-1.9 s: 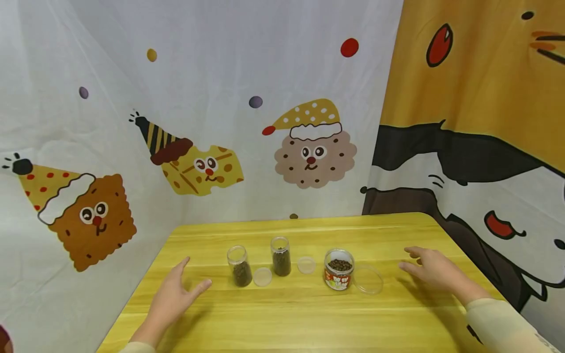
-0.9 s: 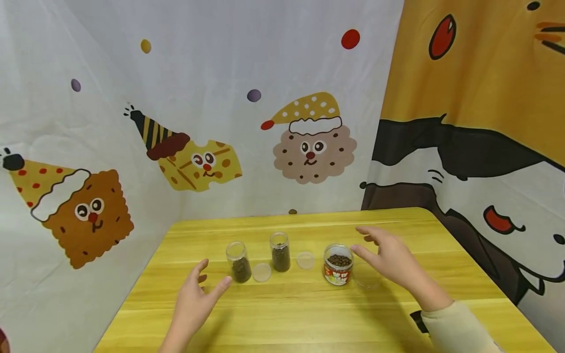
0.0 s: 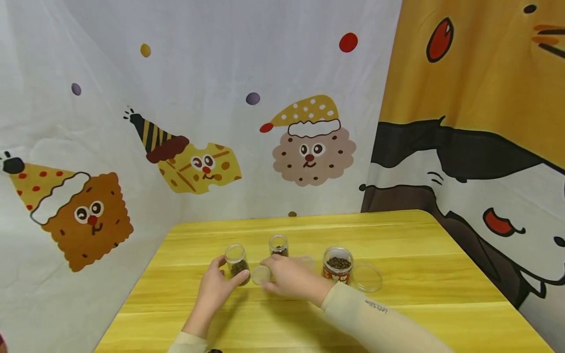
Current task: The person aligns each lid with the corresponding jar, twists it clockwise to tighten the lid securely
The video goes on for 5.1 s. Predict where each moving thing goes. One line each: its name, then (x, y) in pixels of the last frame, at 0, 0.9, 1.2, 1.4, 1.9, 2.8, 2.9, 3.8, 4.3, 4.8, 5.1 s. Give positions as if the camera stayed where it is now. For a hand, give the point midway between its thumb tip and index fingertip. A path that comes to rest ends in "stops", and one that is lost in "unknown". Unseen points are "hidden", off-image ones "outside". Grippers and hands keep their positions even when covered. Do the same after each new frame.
small clear jar of dark beans: (237, 265) (237, 264) (236, 264) (235, 263) (235, 261) (262, 274) (267, 277) (284, 284) stops
small translucent round lid: (260, 275) (255, 277) (254, 278) (255, 279) (264, 275) (288, 257) (290, 260) (297, 271) (301, 277) stops
left hand: (236, 265) (242, 264) (242, 265) (241, 265) (242, 262) (269, 277) (275, 281) (289, 287) stops
right hand: (262, 276) (254, 282) (255, 283) (255, 285) (262, 276) (285, 255) (286, 259) (292, 272) (295, 281) stops

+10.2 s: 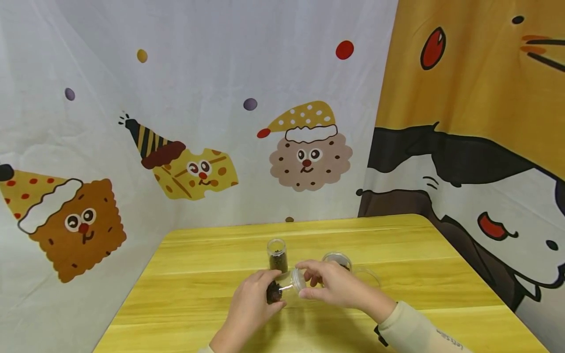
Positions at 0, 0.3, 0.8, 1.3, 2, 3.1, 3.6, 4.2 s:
small clear jar of dark beans: (283, 287) (283, 288) (283, 290) (281, 291) (287, 294) (252, 270) (241, 260) (241, 257)
small translucent round lid: (298, 280) (297, 281) (297, 282) (295, 280) (299, 280) (252, 257) (238, 249) (238, 246)
left hand: (284, 290) (284, 291) (284, 293) (285, 295) (291, 297) (257, 272) (244, 259) (243, 257)

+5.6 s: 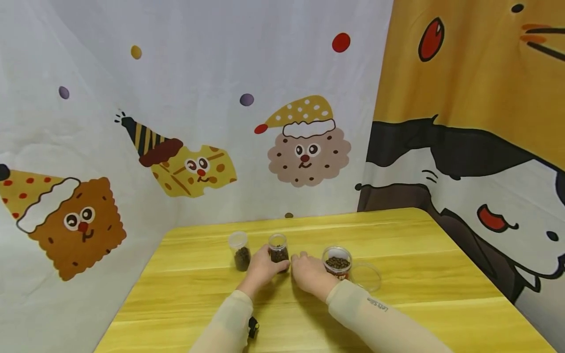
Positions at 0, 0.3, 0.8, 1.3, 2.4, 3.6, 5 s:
small clear jar of dark beans: (279, 253) (278, 254) (267, 259) (281, 270) (287, 277) (289, 270) (291, 268)
small translucent round lid: hidden (290, 274) (307, 256) (300, 253) (304, 267) (307, 260) (306, 259)
left hand: (284, 257) (283, 258) (277, 263) (284, 273) (291, 281) (292, 275) (293, 272)
right hand: (297, 269) (293, 275) (304, 255) (297, 254) (298, 270) (299, 263) (302, 261)

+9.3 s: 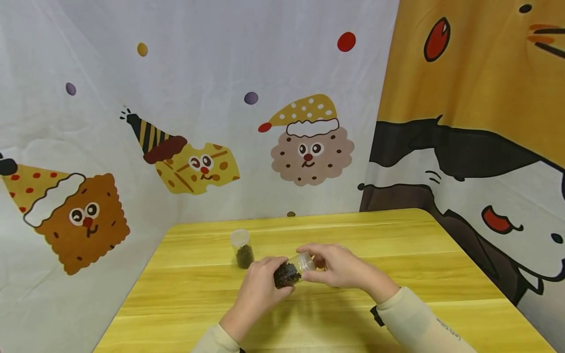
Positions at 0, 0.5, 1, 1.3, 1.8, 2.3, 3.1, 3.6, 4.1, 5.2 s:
small clear jar of dark beans: (292, 271) (294, 273) (292, 272) (292, 275) (288, 262) (274, 250) (277, 238) stops
small translucent round lid: (306, 262) (307, 263) (305, 261) (304, 262) (294, 248) (273, 236) (275, 228) stops
left hand: (292, 276) (294, 278) (294, 278) (296, 281) (292, 267) (279, 251) (281, 241) (280, 239) (281, 254) (337, 272)
right hand: (300, 266) (301, 267) (299, 260) (297, 260) (297, 254) (295, 274) (297, 282) (296, 289) (322, 295) (365, 278)

